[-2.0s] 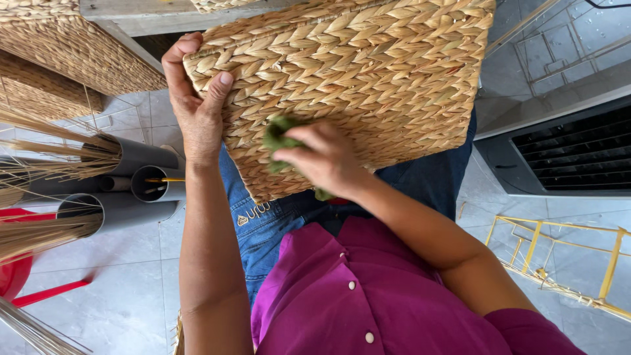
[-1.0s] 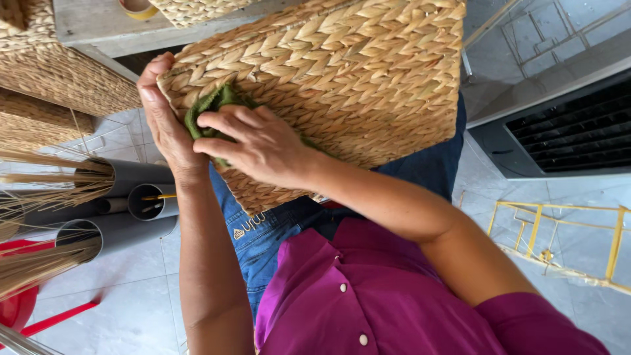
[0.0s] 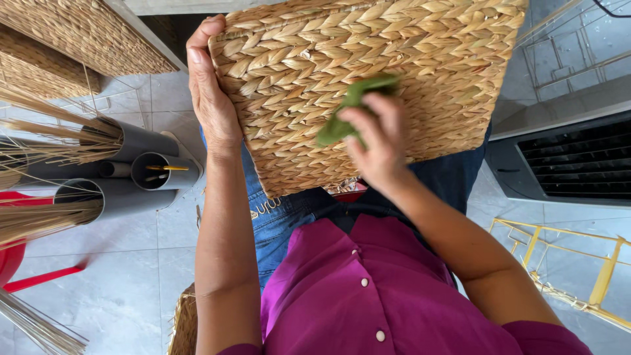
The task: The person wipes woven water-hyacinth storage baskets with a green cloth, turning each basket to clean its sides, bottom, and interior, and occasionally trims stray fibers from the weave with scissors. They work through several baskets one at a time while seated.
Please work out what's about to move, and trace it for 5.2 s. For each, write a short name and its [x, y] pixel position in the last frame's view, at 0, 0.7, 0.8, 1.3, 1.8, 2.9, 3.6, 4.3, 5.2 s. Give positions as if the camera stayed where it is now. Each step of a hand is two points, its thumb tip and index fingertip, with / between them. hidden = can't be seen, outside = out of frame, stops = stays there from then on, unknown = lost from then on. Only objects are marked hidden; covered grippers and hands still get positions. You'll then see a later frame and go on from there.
woven water-hyacinth basket: [365, 89] [363, 86] [363, 87] [366, 82] [349, 93] [356, 64] [360, 64] [347, 73] [342, 75]
green cloth: [357, 108] [442, 124] [451, 117] [277, 163] [438, 133] [448, 94] [282, 94] [442, 65] [394, 79]
left hand: [193, 58]/[221, 32] [180, 58]/[220, 29] [183, 58]/[221, 29] [184, 54]/[216, 27] [185, 53]/[211, 25] [212, 68]/[191, 48] [174, 65]/[204, 44] [203, 53]/[216, 30] [194, 47]/[207, 23]
right hand: [349, 133]/[346, 115] [450, 114]/[453, 95] [456, 115]/[463, 93] [280, 193]/[263, 186] [457, 119]/[459, 102] [437, 48]/[465, 3] [221, 129]/[202, 105] [457, 47]/[483, 11] [388, 118]/[404, 62]

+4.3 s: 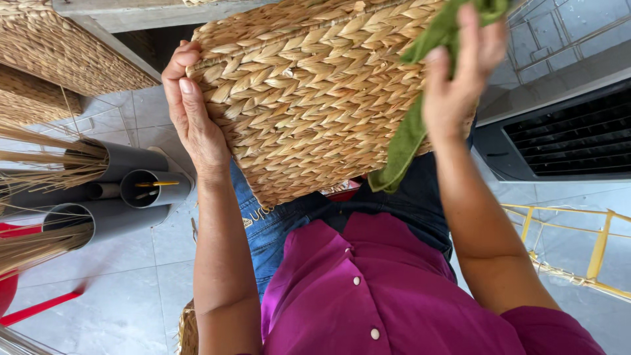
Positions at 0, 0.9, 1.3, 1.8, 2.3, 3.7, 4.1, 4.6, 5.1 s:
woven water-hyacinth basket: [335, 91] [330, 92] [329, 94] [324, 98] [327, 93] [333, 92] [332, 95] [332, 91] [329, 97]
green cloth: [429, 74] [382, 93] [324, 130] [362, 132] [309, 147] [307, 91] [434, 52] [254, 135] [429, 82]
left hand: [185, 83]/[197, 58] [176, 77]/[186, 50] [170, 74]/[181, 47] [167, 75]/[179, 49] [163, 75]/[175, 45] [149, 86]/[182, 47] [158, 84]/[189, 46] [175, 74]/[180, 46] [191, 70]/[190, 46]
right hand: [442, 56]/[465, 20] [380, 131]/[392, 76] [304, 152]/[301, 131] [368, 142]/[377, 139] [296, 169]/[297, 151] [308, 87]/[309, 89] [440, 65]/[452, 22] [253, 166]/[231, 145] [435, 96]/[444, 67]

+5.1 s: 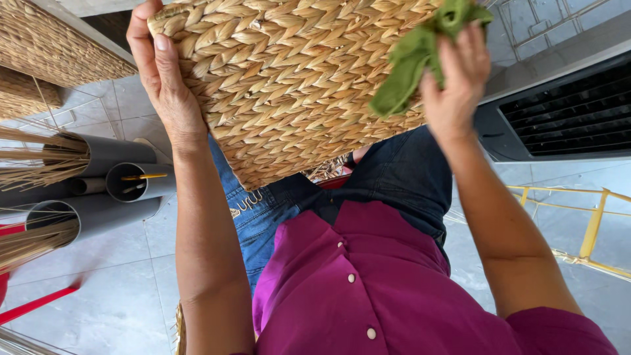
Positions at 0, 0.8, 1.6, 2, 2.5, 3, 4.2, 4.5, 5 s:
woven water-hyacinth basket: [315, 71] [314, 74] [307, 66] [293, 74] [299, 67] [341, 66] [331, 62] [330, 61] [331, 50]
green cloth: [424, 54] [386, 114] [254, 142] [417, 80] [260, 136] [382, 117] [443, 71] [358, 78] [340, 76]
left hand: [159, 42]/[157, 14] [153, 47]/[147, 16] [132, 50]/[132, 23] [138, 53]/[135, 24] [127, 51]/[122, 23] [174, 47]/[169, 29] [175, 50]/[163, 20] [168, 53]/[159, 22] [177, 94]/[162, 66]
right hand: [431, 70]/[440, 37] [391, 127]/[386, 109] [260, 186]/[243, 169] [417, 78]/[425, 60] [251, 179]/[232, 154] [392, 134]/[396, 126] [446, 82]/[449, 63] [349, 102]/[340, 82] [348, 78]/[349, 73]

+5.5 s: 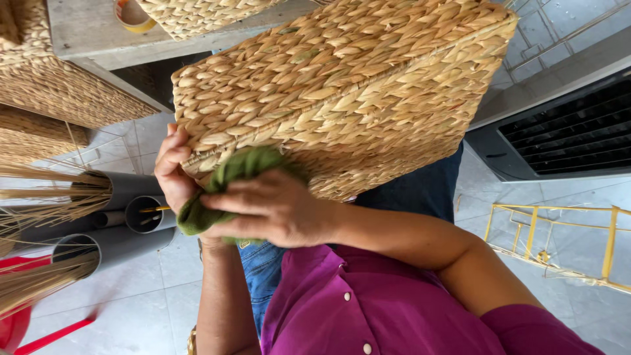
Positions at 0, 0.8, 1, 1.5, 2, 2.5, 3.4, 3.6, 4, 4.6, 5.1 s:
woven water-hyacinth basket: [335, 108] [325, 122] [335, 118] [316, 117] [313, 130] [308, 126] [319, 124] [318, 125] [319, 125] [317, 123] [315, 129]
green cloth: [235, 187] [509, 92] [520, 90] [459, 100] [361, 99] [270, 136] [238, 154] [272, 130] [419, 71] [258, 177] [423, 79]
left hand: [174, 181]/[185, 152] [130, 171]/[125, 155] [151, 90]/[177, 74] [160, 114]/[178, 119] [176, 131]/[196, 127] [164, 136]/[189, 126] [166, 134]/[199, 124] [176, 132]/[206, 122] stops
right hand: [233, 229]/[211, 230] [530, 85]/[528, 75] [545, 77]/[543, 63] [478, 98]/[467, 79] [349, 121]/[336, 106] [264, 175]/[256, 156] [234, 205]/[208, 178] [271, 151]/[263, 143] [411, 85]/[419, 59] [256, 219]/[241, 212] [442, 94]/[434, 71]

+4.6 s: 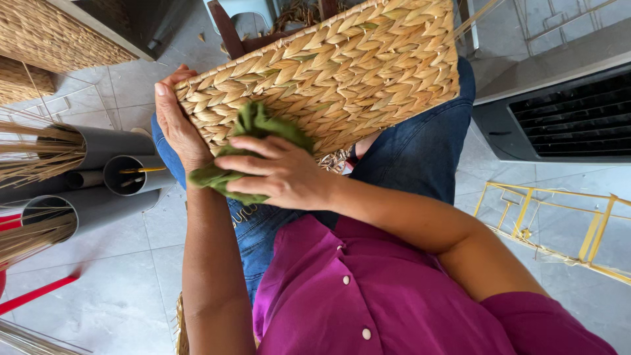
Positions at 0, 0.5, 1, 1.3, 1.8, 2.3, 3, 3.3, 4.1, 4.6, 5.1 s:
green cloth: [251, 148] [443, 46] [238, 115] [339, 63] [332, 85] [320, 111] [244, 92] [264, 88] [255, 147] [416, 92] [284, 137]
right hand: [249, 193]/[232, 186] [462, 66]/[458, 38] [232, 172]/[210, 164] [346, 98]/[348, 88] [308, 137]/[301, 130] [334, 139]/[328, 143] [233, 134]/[216, 129] [281, 110]/[265, 106] [253, 196]/[231, 194] [431, 105]/[418, 89] [261, 191]/[244, 166]

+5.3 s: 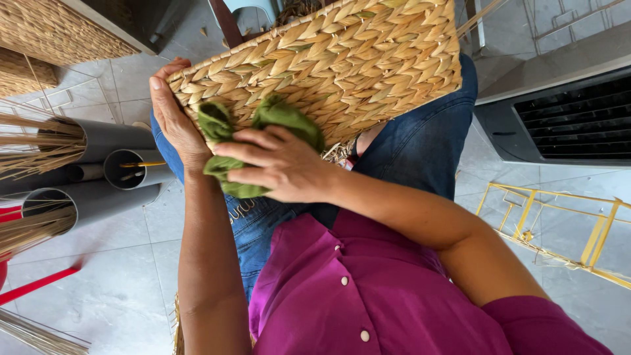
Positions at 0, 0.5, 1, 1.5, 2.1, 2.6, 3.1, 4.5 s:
green cloth: [254, 140] [432, 25] [215, 119] [453, 28] [235, 146] [447, 57] [263, 119] [479, 94]
left hand: [148, 83]/[183, 70] [158, 82]/[192, 70] [164, 83]/[180, 66] [163, 82]/[193, 69] [152, 84]/[186, 71] [162, 82]/[192, 68] [151, 82]/[183, 69] outside
right hand: [255, 186]/[232, 178] [422, 51]/[424, 20] [221, 166]/[191, 164] [467, 45]/[456, 18] [251, 194]/[217, 186] [431, 83]/[430, 63] [238, 174]/[213, 159] [506, 77]/[502, 56]

